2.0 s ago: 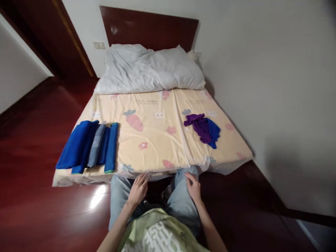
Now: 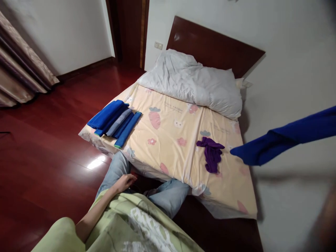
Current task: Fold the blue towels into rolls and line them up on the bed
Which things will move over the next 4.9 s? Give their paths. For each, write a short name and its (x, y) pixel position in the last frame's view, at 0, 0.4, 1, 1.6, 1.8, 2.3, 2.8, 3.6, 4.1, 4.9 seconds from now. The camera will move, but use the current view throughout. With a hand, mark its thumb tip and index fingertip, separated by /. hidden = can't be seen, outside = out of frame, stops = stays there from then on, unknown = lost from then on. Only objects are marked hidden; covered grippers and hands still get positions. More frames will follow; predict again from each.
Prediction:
blue towel: hidden (255, 114) (207, 128) (233, 144) (226, 152) (197, 139) (187, 145) (196, 130) (172, 154) (169, 153)
purple towel: (212, 153) (212, 153) (212, 153) (212, 153) (212, 153) (212, 153) (212, 153) (212, 153) (212, 153) (216, 146)
left hand: (134, 180)/(137, 181) (160, 163)/(162, 156) (195, 142)/(201, 137) (154, 137)/(157, 137) (147, 132)/(147, 133) (142, 97)/(142, 97) (135, 97)/(133, 97) (139, 100)/(144, 100) (127, 151)/(134, 153) (167, 153)/(171, 149)

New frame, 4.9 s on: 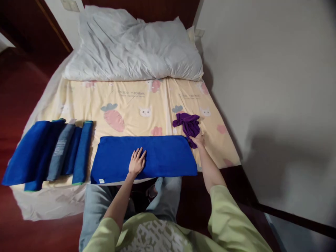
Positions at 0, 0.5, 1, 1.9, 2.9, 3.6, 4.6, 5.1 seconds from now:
blue towel: (145, 158) (145, 154) (145, 152) (147, 149) (144, 149) (147, 152) stops
purple towel: (190, 127) (193, 113) (192, 117) stops
left hand: (145, 158)/(147, 150) (144, 158)/(147, 150) (124, 148)/(129, 145) (106, 130)/(103, 127) (130, 141)/(127, 134) (111, 166)/(106, 158) (101, 194)/(103, 192) (103, 195)/(106, 193)
right hand: (189, 136)/(199, 131) (205, 116)/(207, 113) unknown

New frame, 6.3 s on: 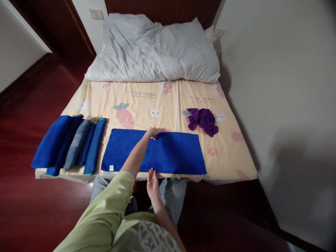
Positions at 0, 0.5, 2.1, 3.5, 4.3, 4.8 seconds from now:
blue towel: (155, 152) (154, 153) (152, 144) (145, 149) (146, 152) (146, 153)
left hand: (160, 134)/(157, 137) (159, 131)/(158, 134) (93, 108)/(91, 114) (121, 165)/(123, 165) unknown
right hand: (154, 170)/(153, 170) (155, 171)/(154, 171) (211, 130)/(213, 133) (162, 168)/(163, 169) (164, 179)/(165, 181) (161, 180)/(165, 184)

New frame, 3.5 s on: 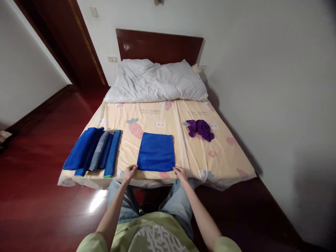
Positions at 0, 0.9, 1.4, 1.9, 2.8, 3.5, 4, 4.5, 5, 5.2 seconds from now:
blue towel: (156, 152) (157, 154) (157, 155) (157, 160) (156, 160) (156, 160) (156, 160) (156, 153) stops
right hand: (172, 166)/(173, 169) (175, 175)/(176, 179) (173, 176)/(176, 181) (179, 170)/(179, 173) (170, 141)/(168, 142) (172, 139)/(170, 139) (169, 141)/(168, 140) (167, 133)/(168, 136) (159, 138)/(159, 134) (161, 138)/(162, 134)

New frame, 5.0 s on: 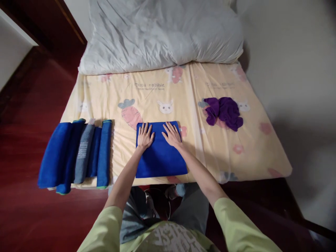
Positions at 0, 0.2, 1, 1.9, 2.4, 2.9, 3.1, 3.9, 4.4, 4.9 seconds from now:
blue towel: (161, 150) (161, 149) (159, 155) (158, 161) (160, 164) (159, 159) (159, 159) (160, 156) stops
left hand: (154, 132)/(152, 124) (154, 133)/(150, 125) (134, 193)/(143, 181) (131, 192)/(140, 182) (134, 189)/(140, 181) (134, 175)/(135, 172) (134, 174)/(135, 171) (134, 170)/(135, 167) stops
right hand: (164, 131)/(163, 123) (166, 130)/(168, 122) (190, 182)/(180, 174) (187, 184)/(177, 177) (188, 188)/(180, 181) (187, 175)/(184, 173) (187, 174)/(183, 170) (186, 169)/(183, 168) stops

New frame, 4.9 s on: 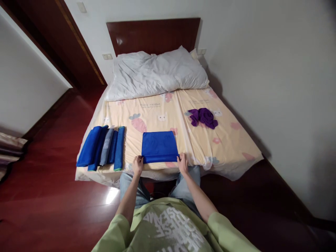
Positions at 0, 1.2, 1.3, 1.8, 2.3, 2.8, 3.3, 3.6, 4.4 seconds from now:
blue towel: (160, 147) (159, 147) (160, 149) (161, 154) (160, 151) stops
left hand: (142, 157)/(142, 157) (141, 164)/(147, 158) (141, 166)/(147, 160) (142, 170)/(145, 165) (142, 160)/(142, 159) (142, 160)/(141, 159) (143, 160)/(142, 159) (143, 160)/(142, 159) (144, 164)/(149, 157)
right hand: (178, 156)/(178, 154) (179, 161)/(172, 158) (180, 163)/(173, 160) (182, 168)/(176, 163) (179, 157)/(178, 156) (178, 156)/(178, 156) (178, 156)/(180, 154) (179, 156)/(180, 153) (177, 161)/(172, 155)

